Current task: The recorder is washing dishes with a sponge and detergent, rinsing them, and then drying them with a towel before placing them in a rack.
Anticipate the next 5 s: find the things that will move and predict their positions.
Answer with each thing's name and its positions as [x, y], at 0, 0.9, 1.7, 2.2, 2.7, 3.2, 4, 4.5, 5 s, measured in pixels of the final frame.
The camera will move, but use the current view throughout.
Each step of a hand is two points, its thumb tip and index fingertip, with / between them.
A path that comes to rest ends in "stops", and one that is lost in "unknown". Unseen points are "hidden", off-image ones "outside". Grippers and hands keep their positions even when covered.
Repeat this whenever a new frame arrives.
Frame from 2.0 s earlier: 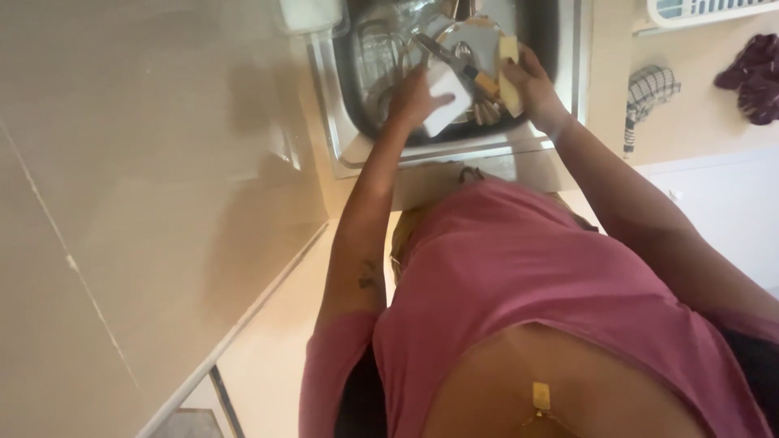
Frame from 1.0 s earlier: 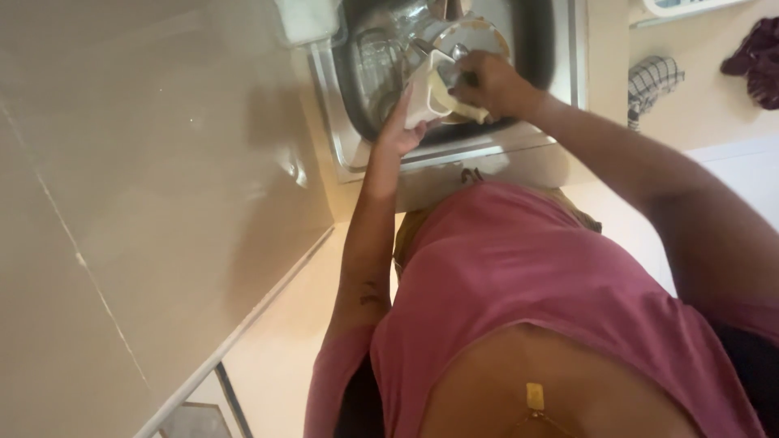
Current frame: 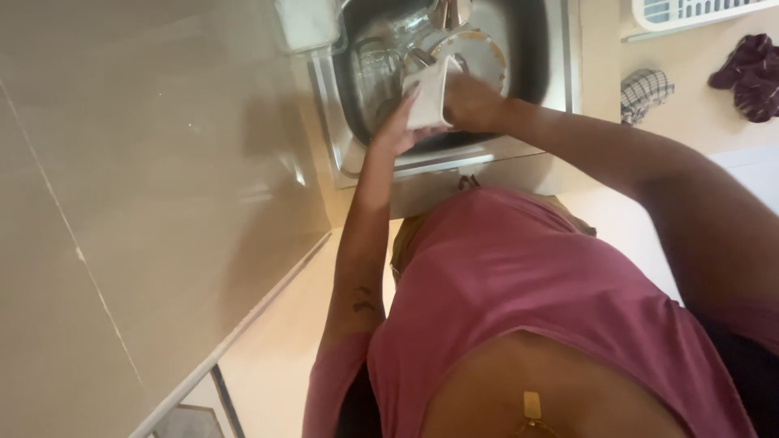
white plastic cutlery holder: [430, 95] [438, 98] [430, 84] [428, 93] [423, 94] [396, 98] [434, 69] [452, 54] [454, 49]
yellow and green sponge: [456, 113] [451, 107] [454, 95] [433, 74] [424, 85] [400, 66] [304, 9] stops
left hand: [416, 88]/[428, 91] [422, 92]/[435, 96] [408, 83]/[416, 89] [418, 80]/[416, 81] [424, 79]/[431, 73] [384, 93]/[396, 79] [421, 70]/[419, 68] [441, 53]/[439, 50] [447, 50]/[445, 54]
right hand: [438, 126]/[427, 103] [438, 133]/[438, 115] [440, 95]/[444, 70] [437, 90]/[434, 64] [423, 114]/[412, 86] [405, 85]/[410, 52] outside unknown

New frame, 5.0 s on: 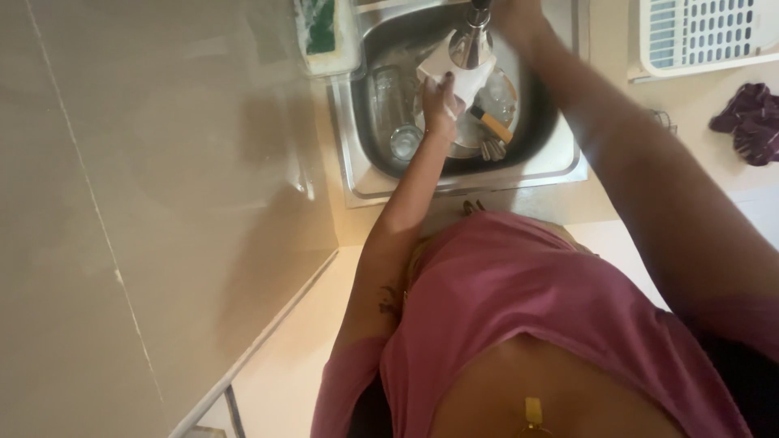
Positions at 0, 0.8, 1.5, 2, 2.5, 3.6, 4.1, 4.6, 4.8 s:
white plastic cutlery holder: [459, 73] [460, 79] [462, 84] [460, 80] [470, 80] [462, 90] [470, 88] [443, 72] [441, 75]
left hand: [452, 73]/[449, 77] [445, 56]/[468, 60] [449, 64]/[433, 55] [448, 72]/[427, 58] [453, 55]/[451, 47] [440, 62]/[433, 54] [442, 66]/[458, 62] [417, 64]/[430, 71] [422, 61]/[425, 77]
right hand: [491, 20]/outside [471, 78]/[471, 72] [476, 62]/[473, 49] [450, 44]/[460, 34] [477, 67]/[487, 79] [454, 62]/[464, 41] [457, 63]/[455, 44] [480, 12]/[448, 22] [457, 42]/[449, 45]

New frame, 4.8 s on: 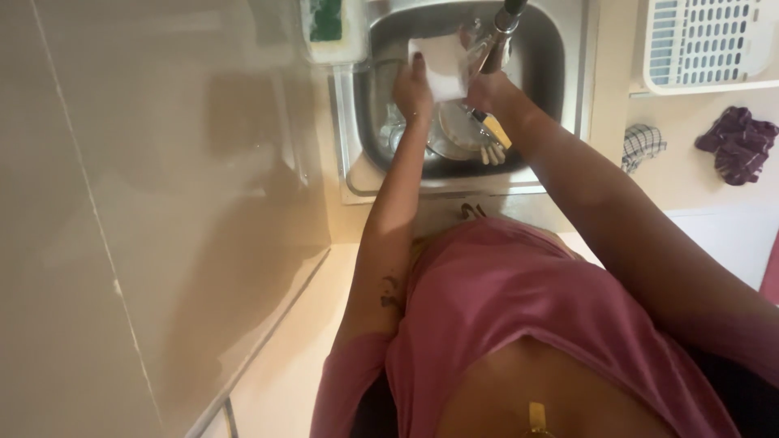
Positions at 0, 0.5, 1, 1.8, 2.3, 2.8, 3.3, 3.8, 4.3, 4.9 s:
white plastic cutlery holder: [439, 68] [459, 63] [470, 71] [465, 84] [464, 76] [451, 75] [466, 88] [470, 72] [476, 75] [454, 66]
left hand: [421, 53]/[422, 70] [462, 80]/[473, 68] [459, 98]/[434, 50] [455, 62]/[435, 42] [455, 56]/[443, 41] [426, 70]/[446, 75] [423, 71]/[448, 73] [459, 36]/[448, 26] [483, 43]/[449, 12] [424, 50]/[457, 55]
right hand: [459, 35]/[449, 38] [470, 93]/[476, 41] [475, 96]/[467, 61] [485, 71]/[478, 78] [475, 83]/[466, 74] [479, 99]/[478, 77] [485, 67]/[490, 76] [480, 63]/[471, 76] [479, 60]/[471, 70] [476, 100]/[463, 83]

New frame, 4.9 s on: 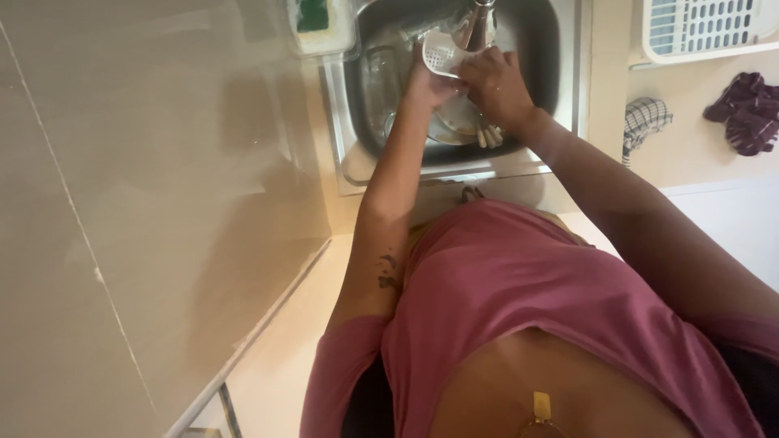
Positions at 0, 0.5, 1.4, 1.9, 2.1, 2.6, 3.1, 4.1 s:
white plastic cutlery holder: [448, 56] [460, 70] [459, 68] [455, 64] [457, 56] [458, 50] [444, 40] [445, 66]
left hand: [419, 41]/[452, 44] [433, 56]/[444, 57] [436, 61]/[445, 57] [444, 65]/[448, 60] [448, 69]/[442, 55] [417, 42]/[423, 41] [416, 39]/[433, 37] [420, 50]/[446, 53]
right hand: [470, 90]/[456, 74] [487, 77]/[475, 72] [447, 83]/[465, 27] [477, 35]/[479, 12] [476, 46]/[480, 35] [487, 60]/[489, 44] [479, 32]/[471, 33] [441, 54]/[449, 28]

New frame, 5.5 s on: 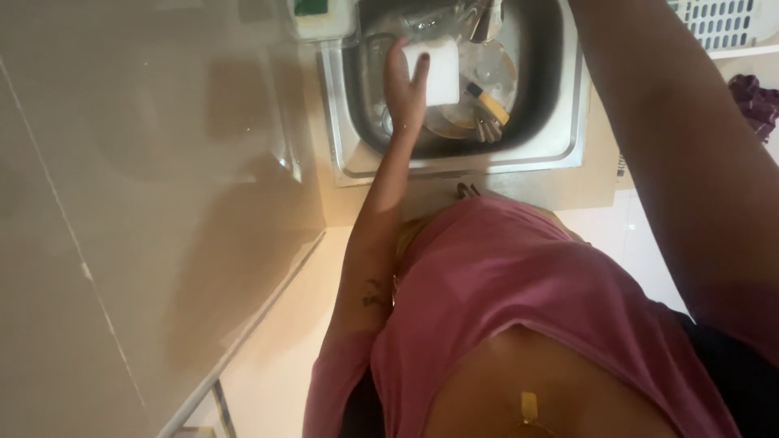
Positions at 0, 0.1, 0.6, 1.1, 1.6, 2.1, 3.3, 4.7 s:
white plastic cutlery holder: [432, 73] [436, 73] [453, 109] [471, 107] [492, 118] [483, 104] [528, 110] [599, 65]
black and white checked towel: [658, 112] [658, 112] [658, 112] [658, 112] [658, 112] [658, 112] [658, 112] [654, 84]
dark purple striped cloth: [756, 103] [756, 103] [756, 103] [756, 103] [756, 103] [756, 103] [746, 96] [716, 111]
left hand: [427, 56]/[405, 38] [435, 63]/[409, 41] [453, 97]/[425, 82] [432, 132]/[425, 129] [427, 121]/[423, 115] [453, 126]/[443, 120] [506, 92]/[505, 89] [593, 79]/[582, 67]
right hand: outside [456, 28]/[456, 19] [474, 105]/[463, 106] [498, 105]/[495, 112] [503, 121]/[510, 117] [512, 96]/[501, 97] [682, 116]/[720, 84] [648, 101]/[643, 84]

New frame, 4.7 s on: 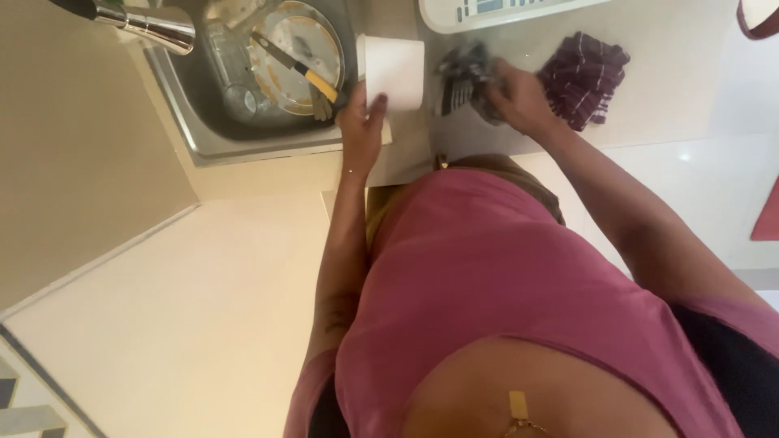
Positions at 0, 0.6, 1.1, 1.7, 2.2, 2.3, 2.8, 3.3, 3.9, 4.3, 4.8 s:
white plastic cutlery holder: [392, 73] [390, 91] [382, 116] [357, 143] [307, 152] [307, 142] [291, 130] [308, 121] [330, 109] [314, 134] [441, 101]
black and white checked towel: [466, 80] [395, 49] [387, 118] [341, 115] [275, 155] [269, 151] [234, 152] [212, 127] [292, 69] [350, 137] [395, 139]
left hand: [384, 93]/[381, 76] [398, 97]/[395, 85] [392, 138]/[384, 117] [345, 151]/[344, 133] [281, 137]/[304, 128] [276, 129]/[301, 126] [255, 115]/[279, 102] [290, 97]/[295, 84] [321, 106]/[337, 100] [296, 123]/[319, 112] [415, 165]/[419, 137]
right hand: [488, 89]/[485, 68] [399, 83]/[395, 52] [384, 84]/[384, 56] [344, 72]/[341, 85] [296, 130]/[289, 111] [294, 131]/[292, 110] [280, 168]/[266, 123] [269, 146]/[267, 123] [308, 49]/[325, 41] [369, 165]/[369, 128] [458, 111]/[462, 90]

